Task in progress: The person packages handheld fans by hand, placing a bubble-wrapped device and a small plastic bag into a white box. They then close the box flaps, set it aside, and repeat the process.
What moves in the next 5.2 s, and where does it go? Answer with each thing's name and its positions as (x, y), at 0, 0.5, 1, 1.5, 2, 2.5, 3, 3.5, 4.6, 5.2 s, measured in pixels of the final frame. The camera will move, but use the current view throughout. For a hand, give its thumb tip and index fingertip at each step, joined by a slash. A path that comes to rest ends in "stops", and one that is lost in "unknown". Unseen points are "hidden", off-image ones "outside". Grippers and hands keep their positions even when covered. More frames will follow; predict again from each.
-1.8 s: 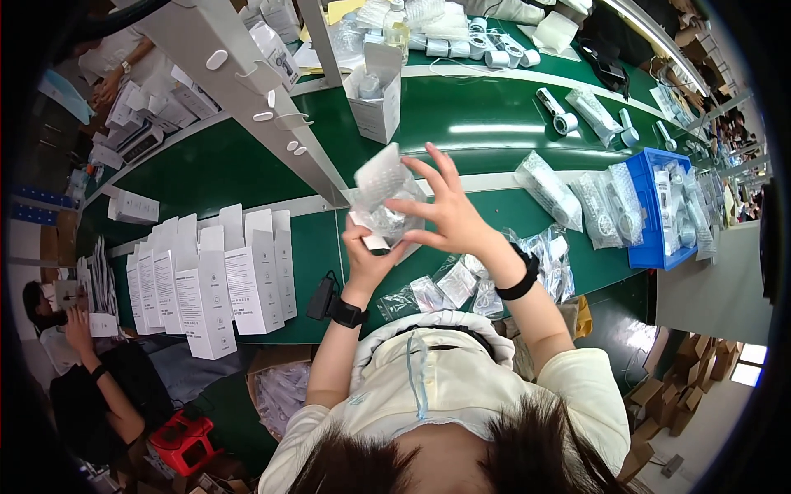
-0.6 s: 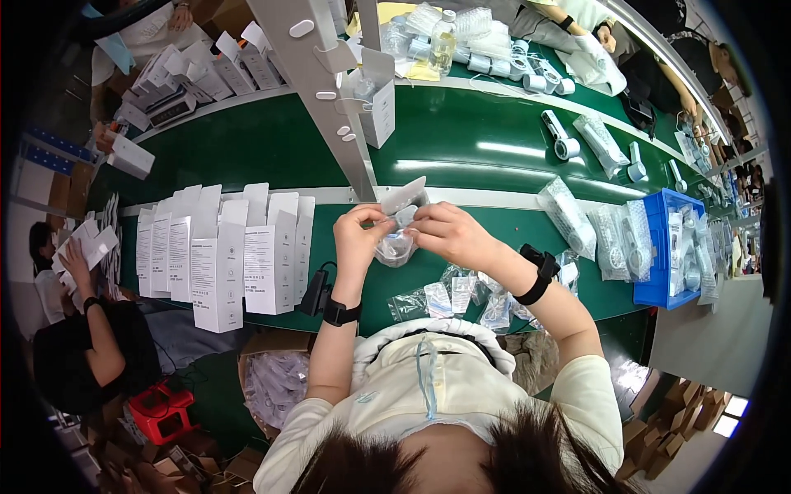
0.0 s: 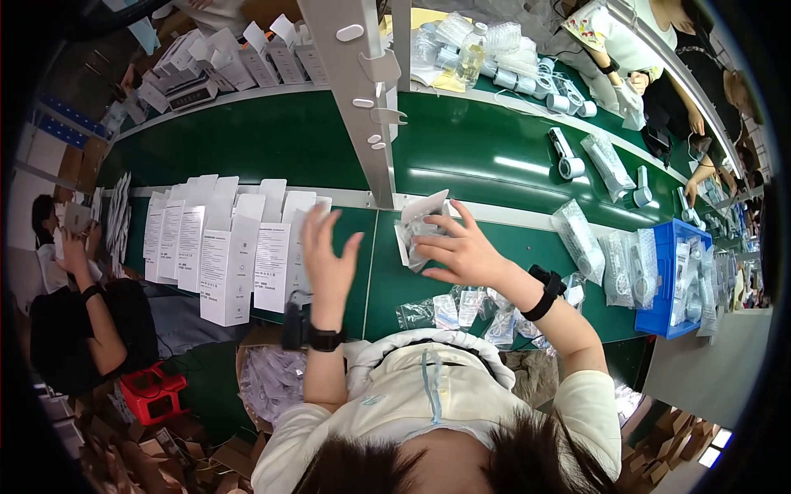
white box: (424, 232) (415, 219) (506, 93) (357, 67) stops
white box: (279, 257) (335, 283) (419, 255) (425, 248) (454, 214) (436, 223) (418, 214) (422, 218) (461, 173) (463, 102)
white box: (309, 241) (309, 241) (309, 241) (309, 241) (309, 241) (309, 241) (309, 241) (309, 241) (306, 256) (405, 270)
bubble-wrapped fan: (608, 165) (608, 165) (608, 165) (540, 151) (545, 149) (495, 173) (442, 219) (437, 220) hidden hidden
bubble-wrapped fan: hidden (612, 132) (612, 132) (612, 132) (612, 132) (612, 132) (612, 132) (612, 132) (612, 132) (515, 124)
small plastic accessory bag: (421, 240) (409, 230) (479, 123) (447, 124) (447, 124) (447, 124) (447, 124) hidden hidden hidden
small plastic accessory bag: hidden hidden (462, 293) (462, 293) (462, 293) (462, 293) (451, 293) (468, 229) (471, 167) (464, 100)
left hand: (353, 238)/(334, 216) (339, 316)/(303, 268) (407, 285)/(381, 233) (424, 245)/(408, 214) (446, 248)/(435, 198) (450, 239)/(421, 213) (420, 244)/(397, 212) (407, 222)/(401, 216) (316, 283)/(305, 249) (402, 295)/(379, 251)
right hand: (419, 281)/(420, 258) (411, 263)/(424, 204) (471, 160)/(492, 116) (539, 164)/(549, 151) (550, 155)/(556, 140) (449, 210)/(463, 178) (450, 298)/(443, 282) (467, 233)/(478, 219) (440, 216)/(473, 157) (505, 121)/(525, 107)

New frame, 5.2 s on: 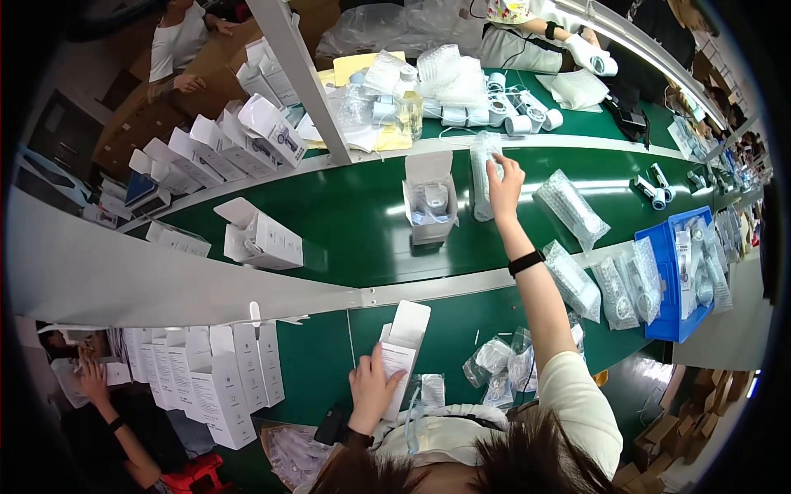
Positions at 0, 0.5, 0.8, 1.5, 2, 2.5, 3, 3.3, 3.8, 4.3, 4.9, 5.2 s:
white box: (398, 358) (398, 343) (416, 336) (390, 350) (402, 371) (399, 371) (436, 309) (422, 215) (233, 344) stops
white box: hidden hidden hidden (227, 408) (227, 408) (227, 408) (273, 392) (410, 350) (426, 354) (408, 331) (414, 359) (408, 327)
bubble-wrapped fan: (486, 177) (503, 201) (458, 273) (395, 356) (403, 363) hidden hidden hidden hidden hidden hidden hidden
bubble-wrapped fan: (572, 210) (572, 210) (572, 210) (572, 210) (572, 210) (572, 210) (572, 210) (572, 210) (455, 226) (515, 287) (451, 317) (433, 340)
small plastic accessory bag: (426, 390) (426, 390) (426, 390) (407, 389) (440, 379) (406, 350) (437, 280) (413, 184) (380, 197) stops
left hand: (402, 378)/(370, 342) (410, 352)/(387, 313) (430, 331)/(401, 308) (405, 344)/(374, 326) (398, 338)/(390, 337) (367, 342)/(350, 334) (282, 416)/(251, 384) (417, 368)/(407, 336) (433, 357)/(427, 306) (421, 341)/(395, 307) (423, 349)/(391, 312) (433, 327)/(391, 316)
right hand: (475, 172)/(495, 148) (508, 187)/(513, 168) (477, 269)/(510, 237) (420, 381)/(409, 369) (445, 373)/(438, 373) (425, 374)/(413, 354) (428, 309)/(452, 240) (409, 210)/(433, 151) (458, 230)/(456, 182) (530, 273)/(559, 238) (470, 289)/(502, 263) (432, 325)/(444, 298)

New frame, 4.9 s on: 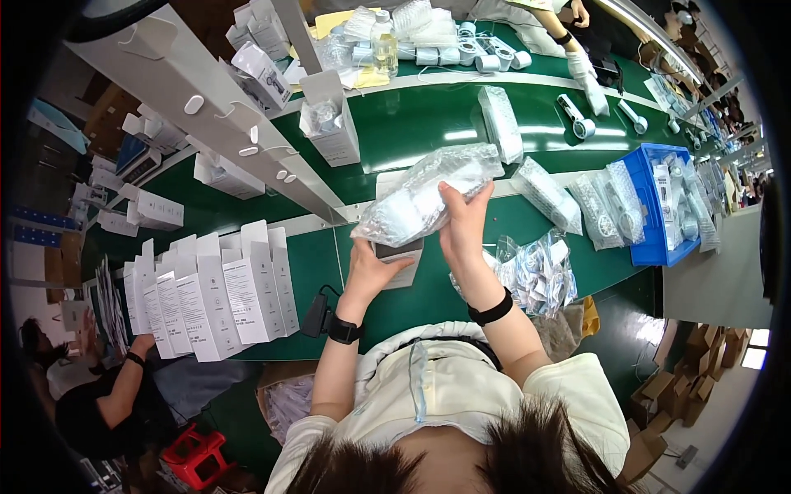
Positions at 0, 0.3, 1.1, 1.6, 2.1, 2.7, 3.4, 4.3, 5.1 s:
white box: (398, 257) (388, 217) (363, 228) (369, 230) (363, 237) (372, 236) (372, 236) (372, 189) (396, 101)
white box: hidden hidden (251, 294) (251, 294) (251, 294) (261, 295) (330, 307) (339, 284) (394, 259)
bubble-wrapped fan: (428, 194) (404, 192) (368, 230) (376, 230) hidden hidden hidden hidden hidden
bubble-wrapped fan: (501, 123) (501, 123) (501, 184) (541, 223) stops
bubble-wrapped fan: hidden (598, 130) (598, 130) (598, 130) (598, 130) (598, 130) (598, 130) (598, 130) (517, 132)
small plastic accessory bag: hidden hidden hidden (508, 250) (369, 249) (375, 245) (375, 245) (380, 201) (397, 103)
left hand: (408, 262)/(373, 223) (416, 237)/(373, 222) (376, 256)/(335, 248) (364, 244)/(353, 236) (356, 233)/(349, 230) (284, 312)/(248, 282) (344, 302)/(307, 288) (361, 313)/(305, 278) (394, 295)/(337, 248)
right hand: (446, 185)/(476, 166) (413, 221)/(421, 186) (523, 215)/(508, 196) (506, 260)/(499, 249) (390, 250)/(379, 246) (404, 227)/(390, 215) (455, 233)/(446, 205) (379, 231)/(385, 169) (513, 140)/(526, 113)

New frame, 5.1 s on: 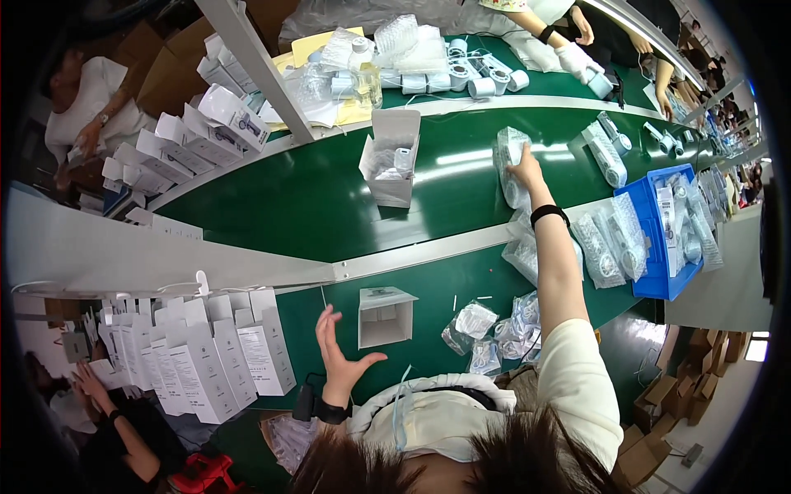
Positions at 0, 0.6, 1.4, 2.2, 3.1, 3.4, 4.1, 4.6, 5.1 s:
white box: (386, 317) (371, 297) (356, 313) (401, 148) stops
white box: (265, 350) (265, 350) (265, 350) (265, 350) (376, 335) (382, 333) (408, 338) (401, 322) (373, 321)
bubble-wrapped fan: (513, 167) (437, 268) (360, 342) hidden hidden hidden hidden hidden hidden
bubble-wrapped fan: (604, 154) (604, 154) (604, 154) (604, 154) (604, 154) (527, 159) (498, 271) (434, 358) (440, 359)
small plastic accessory bag: (468, 325) (468, 325) (461, 306) (400, 149) stops
left hand: (387, 351)/(327, 310) (411, 306)/(375, 287) (375, 328)/(343, 311) (301, 319)/(276, 303) (373, 337)/(348, 303) (379, 332)/(359, 299) (418, 328)/(415, 286) (402, 315)/(368, 292) (399, 319)/(367, 311)
right hand: (508, 171)/(521, 140) (450, 255)/(470, 218) (471, 306)/(463, 282) (387, 328)/(381, 288) (471, 152)/(485, 123) (522, 168)/(530, 141) (504, 234)/(508, 192) (434, 273)/(471, 230) (425, 282)/(469, 247)

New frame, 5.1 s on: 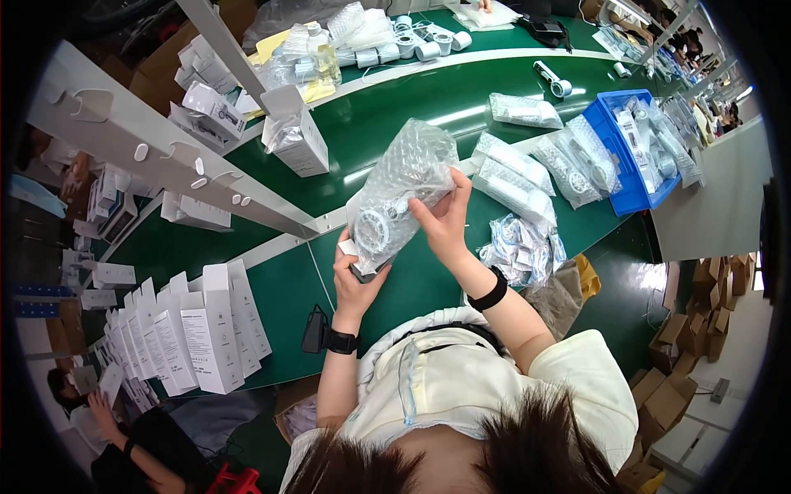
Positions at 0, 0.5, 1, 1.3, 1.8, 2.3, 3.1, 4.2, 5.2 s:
white box: (362, 262) (360, 249) (351, 260) (355, 255) (356, 260) (359, 263) (362, 106) (255, 148) (255, 148)
white box: hidden (252, 329) (252, 329) (252, 329) (252, 329) (252, 314) (368, 272) (361, 231) (353, 241)
bubble-wrapped fan: (398, 195) (369, 261) (352, 270) (349, 269) hidden hidden hidden hidden hidden
bubble-wrapped fan: (525, 111) (525, 111) (525, 111) (525, 111) (525, 111) (525, 111) (525, 111) (409, 155) (363, 243)
small plastic accessory bag: hidden hidden (505, 238) (416, 236) (361, 268) (365, 269) (361, 103) (318, 111) (318, 111)
left hand: (389, 264)/(355, 254) (370, 278)/(332, 268) (359, 278)/(348, 268) (350, 262)/(341, 263) (347, 261)/(340, 263) (267, 333)/(223, 315) (392, 299)/(342, 271) (394, 251)/(357, 224) (373, 266)/(331, 247)
right hand: (405, 211)/(439, 169) (402, 257)/(388, 240) (499, 218)/(495, 212) (430, 217)/(433, 213) (374, 300)/(364, 277) (390, 289)/(375, 264) (359, 131)/(382, 89) (434, 151)/(466, 115) (489, 229)/(495, 218)

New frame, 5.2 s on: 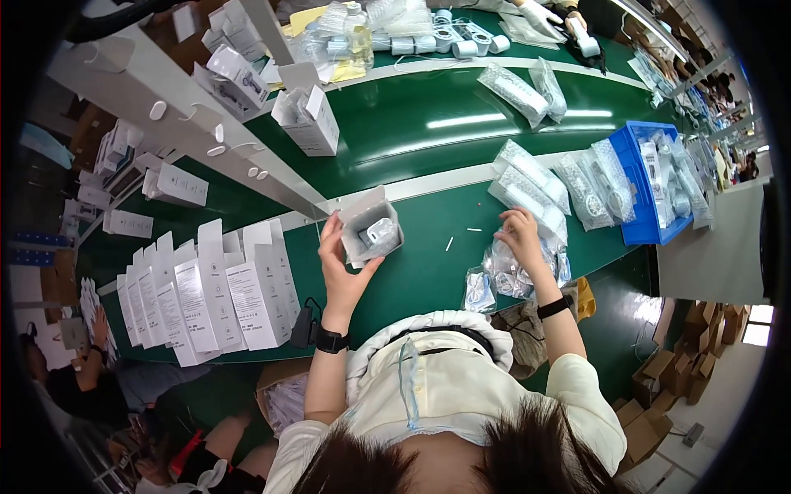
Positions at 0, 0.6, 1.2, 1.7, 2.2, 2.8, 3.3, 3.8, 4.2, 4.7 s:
white box: (368, 230) (359, 237) (410, 113) (303, 139) stops
white box: (257, 296) (257, 296) (367, 278) (382, 263) (374, 225) (392, 213) (391, 234) (399, 239) (392, 219) (387, 241)
bubble-wrapped fan: (513, 94) (513, 94) (513, 94) (470, 83) (452, 113) (474, 170) (397, 193) (431, 206) (465, 190) (437, 203)
small plastic accessory bag: (504, 251) (366, 223) (413, 121) (375, 107) (375, 107) (375, 107) (375, 107) hidden hidden hidden
left hand: (380, 255)/(340, 230) (349, 238)/(339, 229) (367, 320)/(335, 272) (385, 270)/(351, 236) (381, 256)/(353, 230) (403, 246)/(376, 209) (414, 246)/(375, 218) (424, 253)/(392, 223) (413, 241)/(374, 217) (399, 250)/(368, 230)
right hand: (498, 234)/(507, 224) (385, 266)/(375, 250) (402, 161)/(431, 105) (466, 86)/(480, 69) (464, 122)/(465, 90) (506, 161)/(504, 130) (398, 195)/(402, 156) (416, 202)/(409, 146) (473, 168)/(503, 151) (385, 236)/(398, 206)

